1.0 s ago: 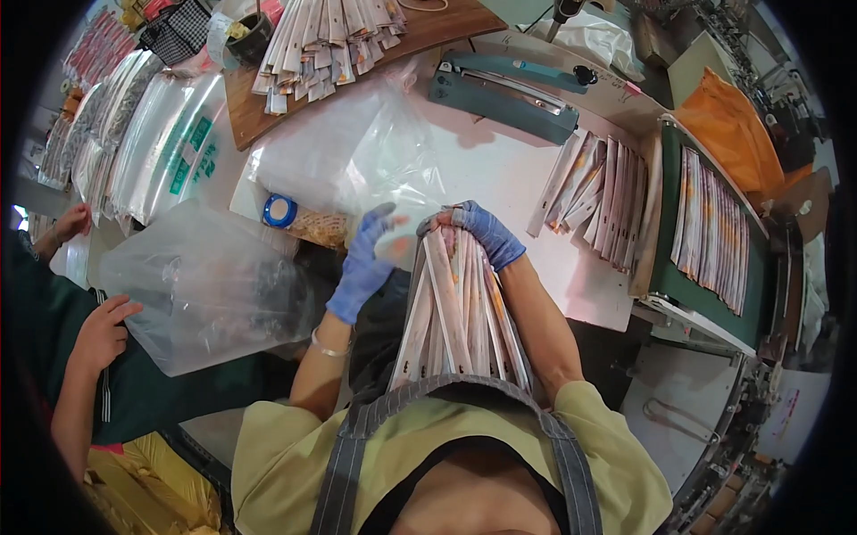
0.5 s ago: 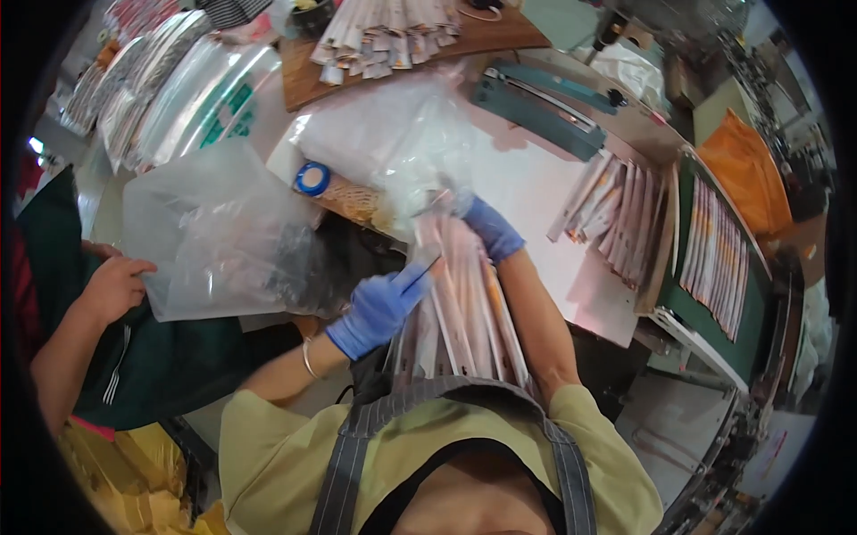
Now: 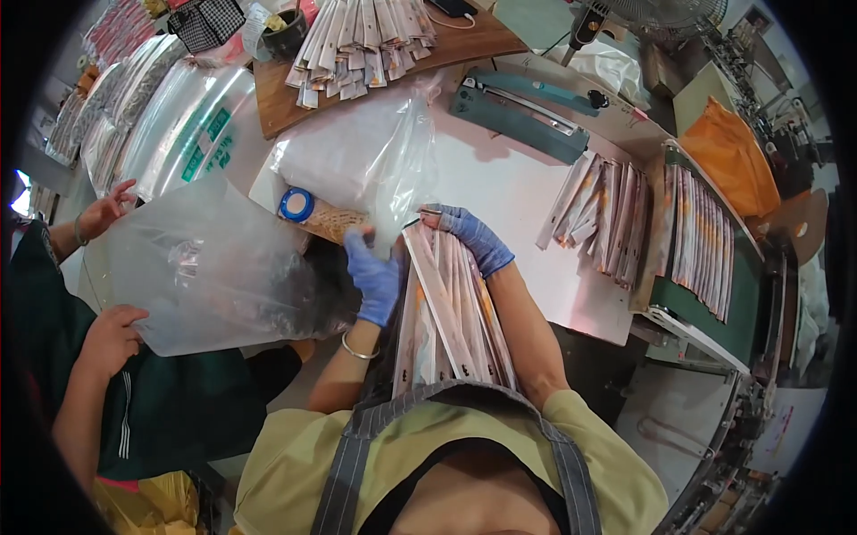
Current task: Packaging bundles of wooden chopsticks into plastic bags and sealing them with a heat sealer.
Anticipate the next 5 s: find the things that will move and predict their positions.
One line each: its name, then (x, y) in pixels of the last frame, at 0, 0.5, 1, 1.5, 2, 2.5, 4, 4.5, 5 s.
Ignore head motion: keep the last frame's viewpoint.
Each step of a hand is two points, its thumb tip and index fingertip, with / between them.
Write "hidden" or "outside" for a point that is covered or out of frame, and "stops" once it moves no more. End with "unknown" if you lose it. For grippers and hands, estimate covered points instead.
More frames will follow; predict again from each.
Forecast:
bundle of wrapped chopsticks: (449, 308) (438, 300) (446, 302) (468, 282) (459, 316) (446, 291) (465, 275) (466, 254) (492, 205)
clear plastic bag: (403, 187) (396, 194) (423, 171) (461, 170) (476, 212) (447, 211) (465, 244) (473, 221) (494, 203)
single wrapped chopstick packet: hidden hidden hidden hidden (418, 240) hidden (354, 304) (458, 281) hidden
left hand: (390, 233)/(370, 235) (390, 262)/(392, 257) (636, 211)/(646, 217) (690, 240)/(694, 249) (456, 263)/(462, 264) (412, 251)/(412, 244) (349, 342)/(350, 344) (440, 282)/(432, 280) (414, 165)/(411, 164)
right hand: (432, 219)/(419, 207) (422, 206)/(416, 177) (468, 208)/(470, 193) (478, 206)/(502, 176) (487, 318)/(512, 300) (479, 236)/(493, 224) (493, 276)/(503, 290) (477, 292)/(485, 292) (580, 237)/(580, 224)

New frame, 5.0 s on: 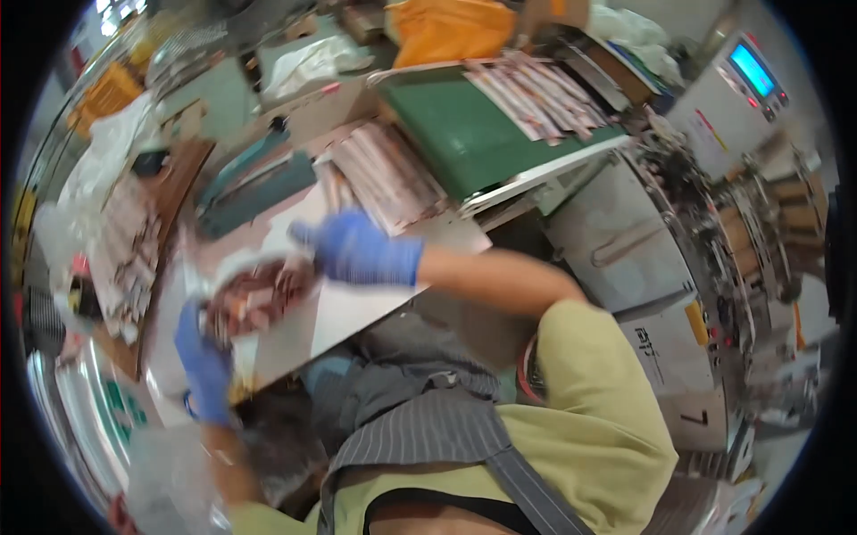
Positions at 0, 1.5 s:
bundle of wrapped chopsticks: (258, 297) (281, 258)
clear plastic bag: (258, 294) (278, 250)
left hand: (206, 320)/(205, 320) (256, 245)/(246, 238)
right hand: (323, 252)/(311, 246) (293, 138)/(292, 137)

